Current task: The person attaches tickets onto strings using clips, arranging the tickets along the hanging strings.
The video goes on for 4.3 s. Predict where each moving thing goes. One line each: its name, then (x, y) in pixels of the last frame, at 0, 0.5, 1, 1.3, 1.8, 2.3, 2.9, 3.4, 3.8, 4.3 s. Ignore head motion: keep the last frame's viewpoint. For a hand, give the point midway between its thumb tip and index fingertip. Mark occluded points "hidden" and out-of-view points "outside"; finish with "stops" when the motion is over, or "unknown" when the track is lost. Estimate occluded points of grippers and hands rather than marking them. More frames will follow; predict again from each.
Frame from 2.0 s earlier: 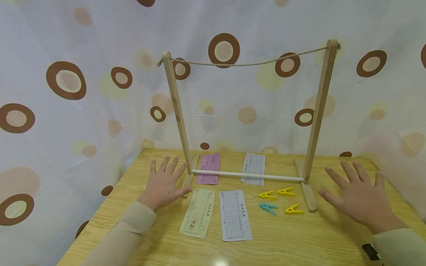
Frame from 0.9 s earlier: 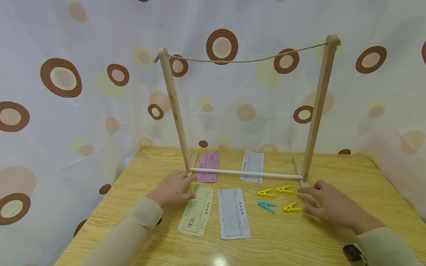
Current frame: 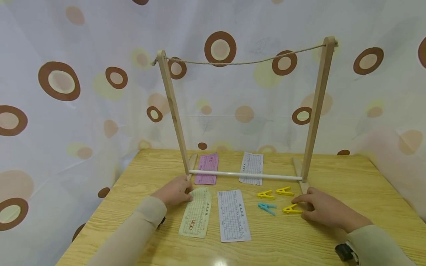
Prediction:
pale yellow paper ticket: (196, 212) (197, 208) (201, 203) (202, 202) (206, 200) (215, 194) (231, 171) (250, 151) (263, 138) (279, 118)
yellow plastic clip: (291, 210) (292, 210) (293, 210) (295, 209) (302, 196) (304, 177) (320, 142) (328, 116) (330, 87) (320, 57)
left hand: (197, 194) (199, 187) (200, 182) (200, 180) (203, 178) (212, 176) (225, 154) (243, 134) (254, 121) (268, 103)
right hand: (297, 207) (297, 207) (299, 206) (301, 204) (300, 191) (307, 172) (326, 142) (335, 112) (338, 84) (329, 54)

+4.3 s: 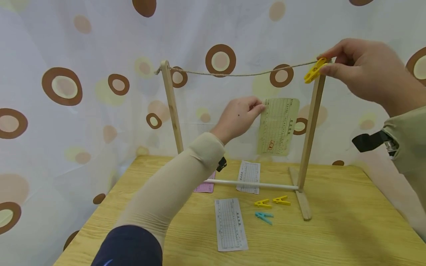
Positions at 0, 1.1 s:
pale yellow paper ticket: (278, 126) (292, 106)
yellow plastic clip: (315, 71) (309, 57)
left hand: (266, 112) (282, 89)
right hand: (323, 68) (314, 52)

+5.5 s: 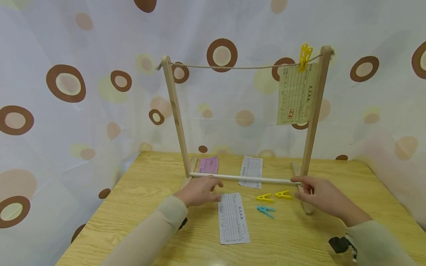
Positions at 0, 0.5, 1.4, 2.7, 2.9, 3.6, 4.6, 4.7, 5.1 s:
white paper ticket: (234, 218) (234, 218) (234, 220) (229, 218) (230, 214) (237, 208) (237, 194) (237, 194) (239, 186)
yellow plastic clip: (284, 195) (284, 195) (284, 195) (282, 194) (282, 194) (288, 189) (285, 177) (285, 175) (284, 167)
left hand: (227, 191) (226, 196) (222, 203) (227, 197) (229, 193) (232, 188) (232, 177) (232, 176) (234, 173)
right hand: (292, 184) (291, 188) (288, 192) (288, 195) (289, 195) (291, 187) (287, 173) (287, 172) (287, 165)

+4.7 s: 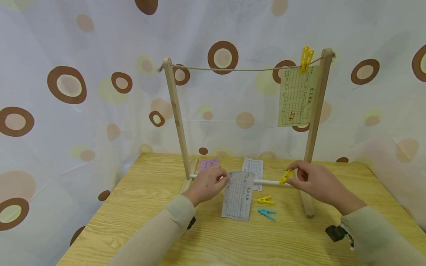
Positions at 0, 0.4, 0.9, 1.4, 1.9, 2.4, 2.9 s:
white paper ticket: (238, 196) (241, 188) (244, 179) (246, 169) (250, 154) (255, 133) (257, 116)
yellow plastic clip: (286, 177) (286, 169) (285, 154) (289, 140) (285, 121) (282, 91) (278, 72)
left hand: (232, 178) (234, 175) (236, 166) (238, 156) (242, 140) (246, 120) (247, 103)
right hand: (288, 174) (288, 167) (289, 153) (293, 139) (290, 119) (288, 89) (284, 64)

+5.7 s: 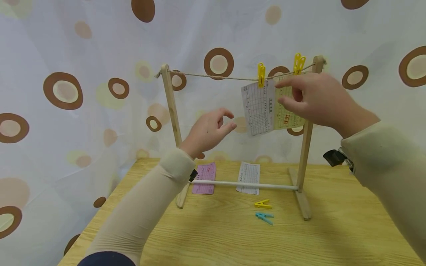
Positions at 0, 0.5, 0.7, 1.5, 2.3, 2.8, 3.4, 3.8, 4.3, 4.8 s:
white paper ticket: (248, 178) (248, 178) (248, 178) (248, 178) (248, 178) (248, 183) (241, 193) (235, 207) (234, 218) (233, 218)
yellow plastic clip: (263, 204) (263, 204) (263, 204) (263, 204) (263, 204) (262, 203) (265, 203) (268, 199) (269, 197) (270, 193)
left hand: (239, 122) (241, 148) (243, 162) (242, 185) (244, 191) (242, 196) (237, 212) (229, 224) (228, 227) (230, 195)
right hand: (279, 97) (275, 123) (273, 135) (276, 177) (269, 199) (268, 201) (270, 200) (275, 196) (275, 195) (277, 192)

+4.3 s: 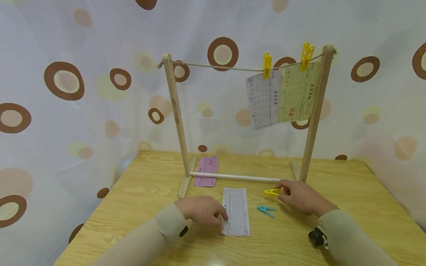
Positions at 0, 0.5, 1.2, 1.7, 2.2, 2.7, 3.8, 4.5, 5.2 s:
white paper ticket: (236, 211) (235, 212) (236, 211) (237, 211) (232, 212) (232, 210) (229, 187) (228, 158) (226, 113)
yellow plastic clip: (272, 192) (273, 188) (275, 184) (271, 185) (270, 180) (269, 175) (264, 162) (268, 130) (257, 70)
left hand: (230, 220) (232, 189) (232, 191) (231, 191) (233, 186) (233, 182) (228, 166) (226, 140) (221, 94)
right hand: (278, 189) (279, 186) (277, 183) (274, 183) (273, 179) (272, 174) (270, 160) (275, 130) (266, 69)

